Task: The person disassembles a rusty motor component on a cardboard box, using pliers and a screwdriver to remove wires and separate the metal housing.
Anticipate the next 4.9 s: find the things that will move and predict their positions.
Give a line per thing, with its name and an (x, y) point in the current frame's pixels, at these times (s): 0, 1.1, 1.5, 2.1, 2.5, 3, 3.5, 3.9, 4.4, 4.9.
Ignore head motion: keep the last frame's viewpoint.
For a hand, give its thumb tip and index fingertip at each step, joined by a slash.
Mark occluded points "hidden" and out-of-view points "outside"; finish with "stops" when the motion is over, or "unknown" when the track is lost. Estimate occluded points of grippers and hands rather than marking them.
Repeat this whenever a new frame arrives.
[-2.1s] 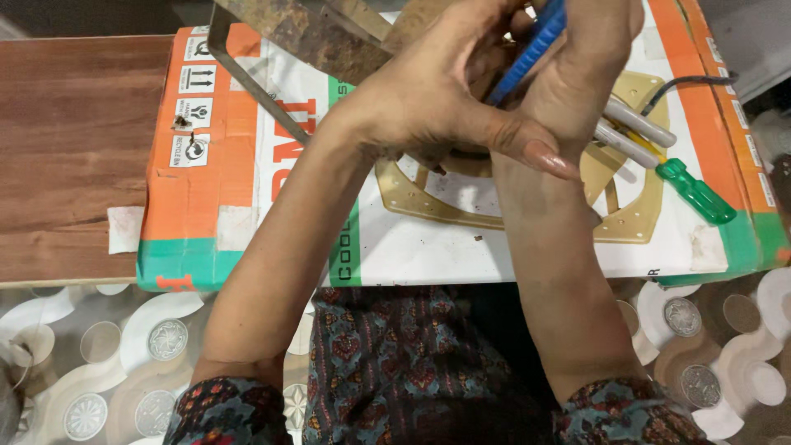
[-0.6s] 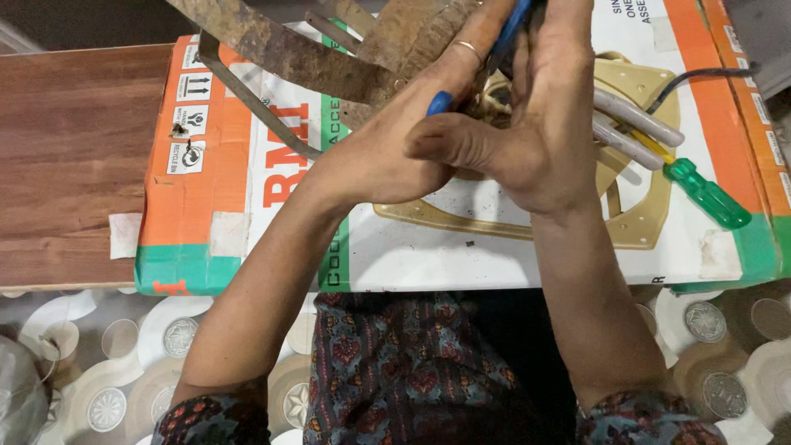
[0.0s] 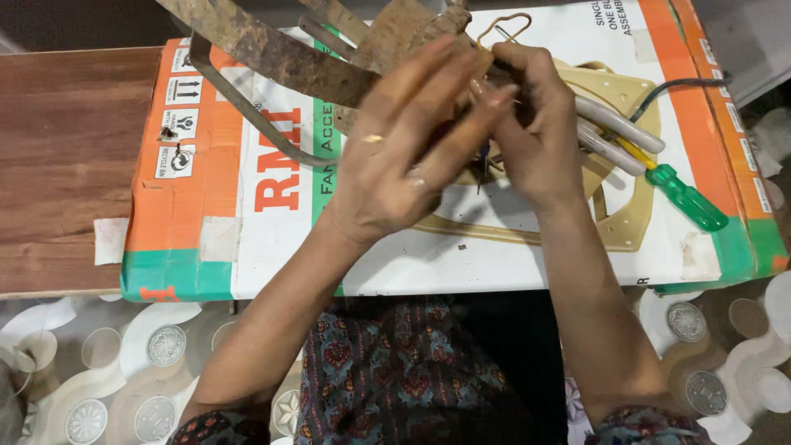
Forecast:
rusty motor housing with metal brackets: (398, 62) (404, 82) (408, 83) (416, 91) (413, 85) (410, 85) (411, 87) (409, 82) (417, 81) (410, 81)
blue-handled pliers: (483, 158) (482, 135) (482, 135) (462, 164) (424, 199) (422, 207) stops
left hand: (449, 127)/(472, 97) (393, 80)/(367, 29) (390, 75)/(378, 44) (398, 84)/(376, 48) (395, 81)/(374, 50) (390, 80)/(374, 48) (393, 84)/(376, 50) (387, 79)/(368, 42) (398, 78)/(380, 38) (426, 99)/(397, 43)
right hand: (485, 96)/(497, 62) (509, 159)/(517, 141) (493, 130)/(479, 111) (450, 200)/(469, 173) (447, 198)/(460, 172) (474, 161)/(479, 136) (451, 161)/(468, 146) (430, 135)/(454, 152) (439, 136)/(457, 153) (396, 165)/(451, 44)

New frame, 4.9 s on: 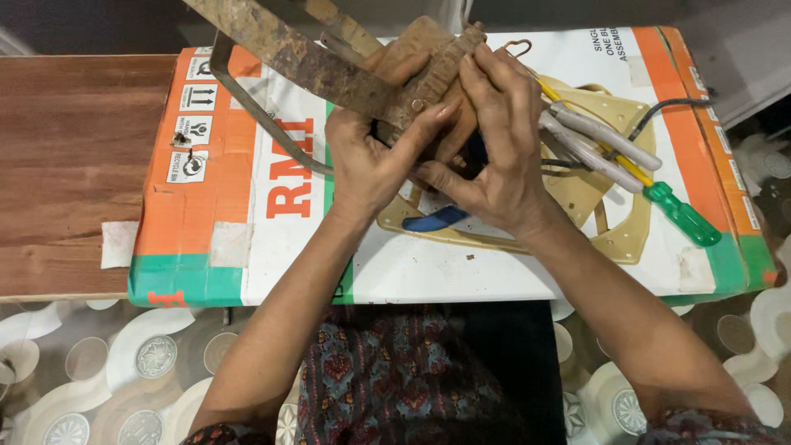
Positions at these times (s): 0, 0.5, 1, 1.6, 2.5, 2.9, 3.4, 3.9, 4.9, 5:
folded brown sandpaper strip: (551, 216) (551, 216) (551, 216) (528, 189) (477, 94) (471, 82) (448, 116) (457, 98) (431, 145) (471, 99)
left hand: (441, 114)/(416, 61) (414, 93)/(419, 68) (403, 93)/(411, 69) (407, 97)/(417, 68) (401, 91)/(409, 64) (401, 93)/(410, 69) (403, 98)/(411, 73) (400, 95)/(411, 68) (399, 97)/(410, 71) (398, 101)/(408, 74)
right hand: (411, 175)/(467, 64) (485, 119)/(484, 98) (509, 163)/(509, 145) (521, 195)/(523, 184) (493, 107)/(455, 94) (495, 106)/(467, 82) (452, 93)/(466, 108) (474, 112)/(474, 116) (471, 116)/(453, 116) (476, 101)/(465, 100)

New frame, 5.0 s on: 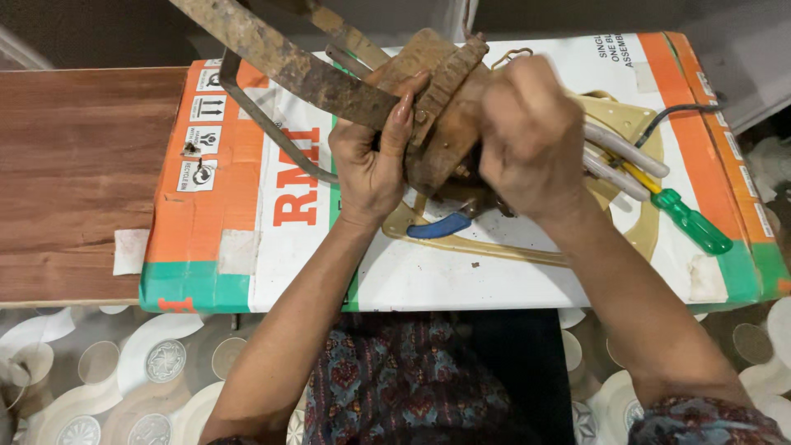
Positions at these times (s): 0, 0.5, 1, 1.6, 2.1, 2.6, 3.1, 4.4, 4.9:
folded brown sandpaper strip: (482, 105) (455, 127) (461, 124) (481, 137) (470, 135) (490, 125) (481, 85) (468, 117) (484, 104)
right hand: (486, 106)/(475, 105) (480, 114)/(469, 130) (473, 131)/(454, 121) (478, 148)/(445, 122) (481, 158)/(442, 127) (505, 156)/(475, 117) (498, 138)/(469, 92) (485, 146)/(460, 108) (488, 145)/(467, 100)

